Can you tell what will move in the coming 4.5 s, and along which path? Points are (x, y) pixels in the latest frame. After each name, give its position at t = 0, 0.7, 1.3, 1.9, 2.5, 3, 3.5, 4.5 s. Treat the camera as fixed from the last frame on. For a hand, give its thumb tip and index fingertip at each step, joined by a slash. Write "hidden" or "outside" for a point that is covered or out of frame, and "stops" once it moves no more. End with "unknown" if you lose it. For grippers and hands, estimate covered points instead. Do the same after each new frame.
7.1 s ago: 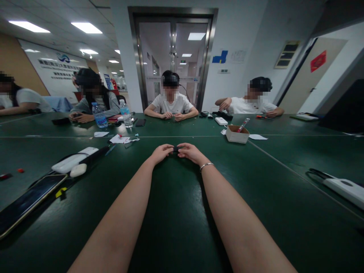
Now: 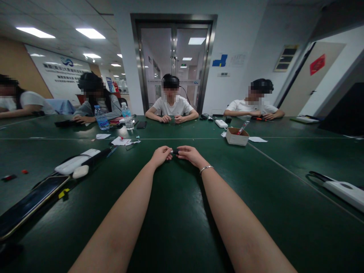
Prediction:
right hand: (181, 153)/(179, 149) (181, 153)/(179, 149) (181, 154)/(179, 149) (180, 154)/(179, 149) (180, 154)/(179, 149) (180, 154)/(179, 149) (180, 154)/(179, 149) (182, 153)/(185, 143)

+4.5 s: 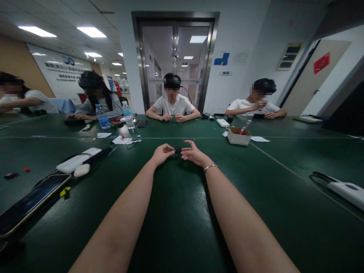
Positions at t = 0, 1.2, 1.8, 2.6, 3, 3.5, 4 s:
left hand: (178, 153)/(175, 151) (178, 151)/(175, 150) (178, 149)/(175, 151) (177, 151)/(176, 149) (177, 149)/(175, 151) (175, 146)/(175, 148) (176, 149)/(175, 148)
right hand: (183, 153)/(186, 142) (181, 151)/(183, 143) (180, 155)/(179, 150) stops

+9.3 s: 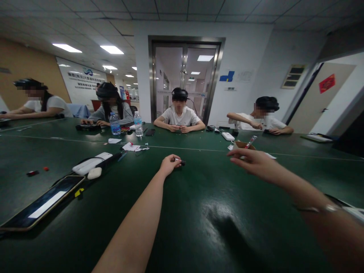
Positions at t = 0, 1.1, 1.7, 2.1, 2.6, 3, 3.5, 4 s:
right hand: (238, 158)/(237, 157) (187, 162)/(188, 156) (186, 161)/(188, 156) (186, 162)/(187, 157) (186, 162)/(188, 157) (186, 161)/(188, 157) (186, 162)/(188, 157) (186, 158)/(188, 156)

